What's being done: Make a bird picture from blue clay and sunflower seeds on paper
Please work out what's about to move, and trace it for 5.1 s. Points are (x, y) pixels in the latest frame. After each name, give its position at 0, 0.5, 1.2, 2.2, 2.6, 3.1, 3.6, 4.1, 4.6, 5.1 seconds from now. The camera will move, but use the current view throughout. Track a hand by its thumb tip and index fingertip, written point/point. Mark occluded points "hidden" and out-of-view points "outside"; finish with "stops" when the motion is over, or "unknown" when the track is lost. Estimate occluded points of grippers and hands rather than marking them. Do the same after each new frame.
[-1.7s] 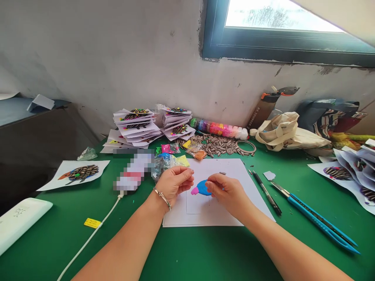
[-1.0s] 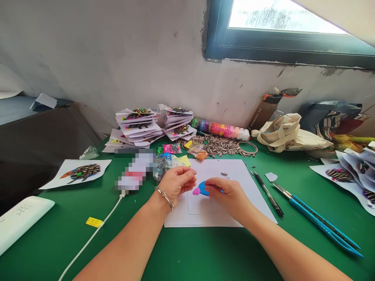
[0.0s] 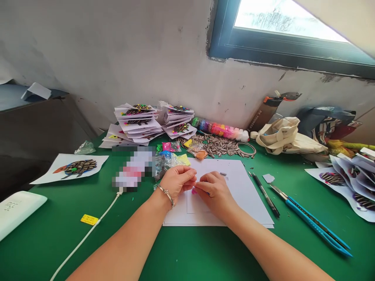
left hand: (200, 170)/(195, 174) (200, 170)/(196, 174) (200, 170)/(196, 174) (212, 176)/(210, 188) (214, 181)/(209, 186) (215, 183)/(210, 189) (213, 182)/(206, 184) (214, 183)/(208, 185) stops
right hand: (197, 186)/(193, 190) (201, 191)/(193, 191) (205, 192)/(194, 191) (210, 184)/(204, 183) (211, 185)/(205, 182) (213, 186)/(208, 189) (213, 182)/(207, 185) (214, 183)/(207, 182) (213, 186)/(204, 183) (212, 185)/(206, 188)

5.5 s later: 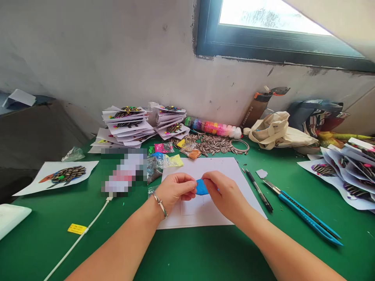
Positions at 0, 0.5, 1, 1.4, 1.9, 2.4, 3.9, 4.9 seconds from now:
left hand: (202, 183)/(196, 185) (199, 179)/(195, 183) (198, 177)/(196, 182) (200, 179)/(193, 183) (195, 175)/(192, 177) (196, 173)/(192, 177) (197, 175)/(193, 179) (198, 176)/(193, 178)
right hand: (208, 181)/(202, 182) (207, 176)/(207, 180) (207, 175)/(204, 175) (209, 172)/(210, 178) (209, 173)/(209, 174) (211, 183)/(209, 185) (213, 185)/(209, 180) (212, 187)/(209, 181)

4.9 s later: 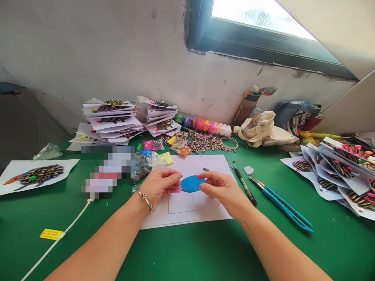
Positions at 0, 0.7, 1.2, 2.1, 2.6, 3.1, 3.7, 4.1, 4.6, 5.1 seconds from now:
right hand: (200, 186)/(198, 179) (201, 182)/(199, 187) (202, 189)/(200, 184) (202, 194)/(201, 195) (203, 198)/(199, 195) (211, 194)/(209, 200) (207, 196)/(208, 203) (207, 192)/(205, 198) (206, 194)/(203, 200) (207, 193)/(201, 198)

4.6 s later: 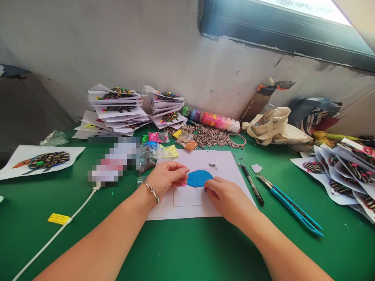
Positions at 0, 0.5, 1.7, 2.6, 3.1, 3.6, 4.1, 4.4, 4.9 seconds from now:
right hand: (211, 189)/(208, 195) (213, 189)/(207, 193) (214, 188)/(204, 190) (212, 192)/(204, 198) (214, 192)/(205, 196) stops

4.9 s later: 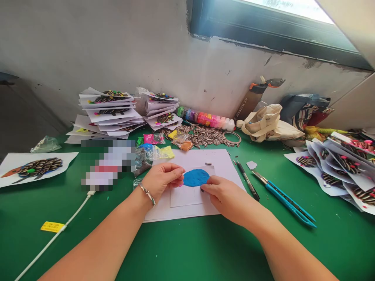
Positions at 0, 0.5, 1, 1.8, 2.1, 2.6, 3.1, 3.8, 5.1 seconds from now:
right hand: (211, 192)/(203, 197) (213, 189)/(202, 193) (214, 190)/(211, 200) (211, 190)/(203, 196) (210, 190)/(201, 195) (211, 190)/(204, 196) (210, 190)/(204, 198) (211, 189)/(201, 194) (210, 190)/(200, 193)

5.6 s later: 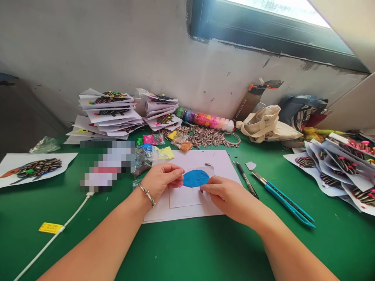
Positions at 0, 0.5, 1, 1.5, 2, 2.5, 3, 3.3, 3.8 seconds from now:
left hand: (189, 169)/(184, 172) (187, 167)/(183, 172) (192, 174)/(192, 175) (196, 178)/(194, 177) (197, 180)/(196, 185) (196, 175)/(193, 182) (120, 163)/(121, 168) (160, 169)/(161, 172) (202, 177)/(208, 191)
right hand: (211, 193)/(202, 198) (213, 195)/(206, 204) (202, 185)/(191, 181) (199, 180)/(194, 177) (197, 182)/(189, 181) (200, 181)/(193, 179) (206, 186)/(195, 182) (205, 189)/(195, 183) (200, 187)/(195, 187)

